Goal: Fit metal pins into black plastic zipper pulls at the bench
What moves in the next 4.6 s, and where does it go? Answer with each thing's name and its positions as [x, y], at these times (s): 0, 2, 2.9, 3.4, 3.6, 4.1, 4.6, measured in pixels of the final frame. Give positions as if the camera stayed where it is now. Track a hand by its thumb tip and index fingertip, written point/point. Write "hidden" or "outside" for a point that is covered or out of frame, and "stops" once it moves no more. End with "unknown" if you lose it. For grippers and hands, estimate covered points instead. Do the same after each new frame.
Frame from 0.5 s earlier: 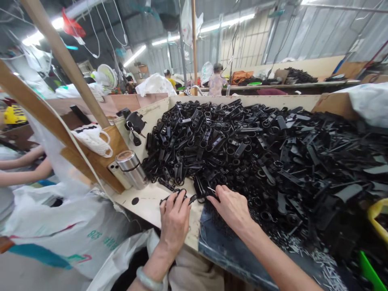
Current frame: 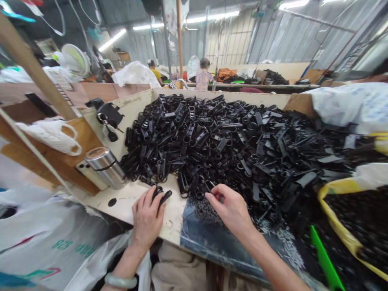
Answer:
small metal pin tool with black handle: [212, 191] [212, 215] [209, 222] [210, 222] [205, 221] [209, 224] [210, 222]
bunch of black plastic zipper pulls: [160, 196] [150, 202] stops
left hand: [160, 203]/[161, 195] [180, 171]/[188, 169] [142, 174]/[137, 169] [152, 164]/[145, 159] [156, 159]/[150, 155] [180, 155]/[175, 151] [180, 173]/[193, 150]
right hand: [207, 193]/[212, 200] [212, 219]/[218, 227] [212, 229]/[218, 236] [211, 230]/[217, 239] [209, 228]/[215, 238] [212, 228]/[217, 237] [215, 227]/[221, 237]

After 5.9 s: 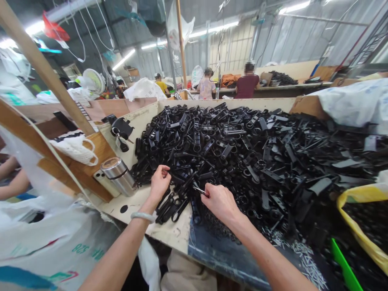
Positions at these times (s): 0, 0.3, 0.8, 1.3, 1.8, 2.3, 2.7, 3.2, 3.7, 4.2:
small metal pin tool with black handle: [201, 191] [213, 182] [211, 221] [201, 228] [206, 222] [224, 216] [235, 237] [202, 222] [210, 191] outside
black plastic zipper pull with ring end: hidden hidden hidden hidden hidden hidden hidden [181, 214] [167, 204] [241, 264]
bunch of black plastic zipper pulls: [170, 208] [170, 208] [170, 208] [175, 206] [166, 209] [166, 209] [175, 204] [169, 206] [165, 199] [165, 203]
left hand: [174, 171]/[170, 167] [194, 170]/[193, 162] [207, 164]/[204, 160] [178, 204]/[179, 200] [185, 194]/[193, 189] [197, 183]/[205, 175] [175, 201]/[178, 194] [178, 216]/[173, 218] [170, 205]/[167, 205] [243, 275]/[240, 253]
right hand: [207, 194]/[206, 196] [214, 187]/[217, 193] [214, 227]/[220, 236] [206, 232]/[205, 235] [209, 227]/[209, 231] [221, 218]/[229, 227] [230, 234]/[241, 247] [204, 225]/[204, 230] [206, 196]/[209, 202] [255, 283]/outside

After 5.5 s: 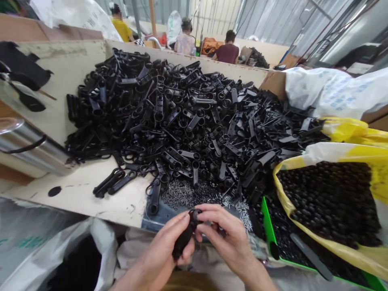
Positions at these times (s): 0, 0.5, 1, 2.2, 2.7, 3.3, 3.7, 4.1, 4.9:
small metal pin tool with black handle: [217, 230] [220, 243] [220, 278] [224, 276] [217, 259] [209, 240] [205, 230] [206, 237] [206, 210]
black plastic zipper pull with ring end: [185, 235] [191, 239] [194, 248] [193, 257] [201, 272] [186, 250] [181, 239] [181, 242] [192, 209]
left hand: [195, 215]/[199, 222] [199, 252]/[205, 235] [208, 253]/[209, 255] [196, 266]/[200, 262] [208, 290]/[212, 265] [173, 268]/[189, 236] [192, 249]/[191, 228] [192, 245]/[187, 227] [186, 211]/[190, 209]
right hand: [202, 225]/[198, 218] [206, 234]/[198, 224] [216, 250]/[199, 242] [200, 260]/[201, 260] unknown

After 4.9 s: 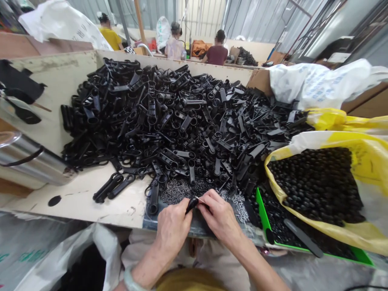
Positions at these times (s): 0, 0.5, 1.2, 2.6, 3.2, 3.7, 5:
small metal pin tool with black handle: [204, 205] [196, 203] [202, 218] [206, 232] [216, 235] [204, 230] [193, 230]
black plastic zipper pull with ring end: [190, 206] [185, 212] [165, 220] [173, 228] [184, 223] [187, 232] [182, 223]
left hand: [185, 209]/[189, 206] [180, 211]/[183, 216] [180, 218]/[177, 223] [188, 228]/[183, 240] [199, 220]/[193, 229] [196, 235]/[197, 228] [185, 226]/[187, 221]
right hand: [203, 203]/[197, 206] [197, 205]/[191, 205] [189, 210]/[187, 218] [189, 225]/[189, 234] [202, 229]/[198, 228] [202, 228]/[198, 226] [202, 234]/[194, 234]

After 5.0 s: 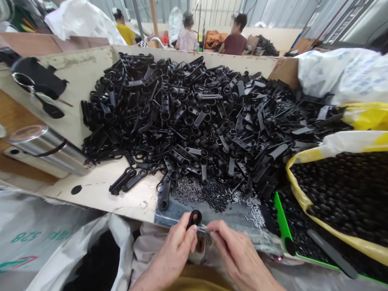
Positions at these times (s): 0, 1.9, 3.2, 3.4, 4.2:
small metal pin tool with black handle: [205, 230] [279, 221] hidden hidden [198, 225]
black plastic zipper pull with ring end: [193, 221] [203, 225] [195, 216] [196, 216] [157, 209]
left hand: [196, 225]/[198, 220] [220, 220]/[211, 209] [197, 218]/[199, 202] [200, 216]/[202, 203] [156, 216]/[163, 210]
right hand: [214, 235]/[205, 234] [284, 222]/[279, 226] [207, 241]/[200, 232] [207, 239]/[201, 229] [184, 236]/[180, 219]

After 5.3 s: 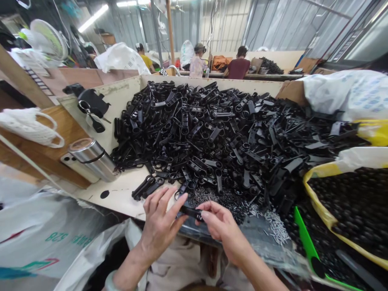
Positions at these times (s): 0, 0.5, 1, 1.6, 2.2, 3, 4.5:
small metal pin tool with black handle: [203, 217] [185, 195] [190, 181] [255, 190] [239, 235] hidden [250, 242]
black plastic zipper pull with ring end: [190, 213] [161, 200] [158, 198] stops
black plastic zipper pull with ring end: [181, 192] [181, 192] [185, 184] [232, 192] [216, 231] [210, 231] [221, 240]
small round black plastic insert: hidden hidden hidden hidden hidden [223, 210] [226, 234]
left hand: [180, 210]/[185, 196] [158, 203]/[157, 195] [170, 205]/[171, 201] [194, 203]/[200, 204] [219, 237]/[216, 220] [216, 215]/[217, 217] [229, 245]/[226, 228]
right hand: [199, 210]/[196, 212] [189, 197]/[184, 196] [191, 185]/[189, 186] [248, 189]/[243, 191] [221, 230]/[229, 241] [229, 204]/[229, 213] [234, 234]/[229, 237]

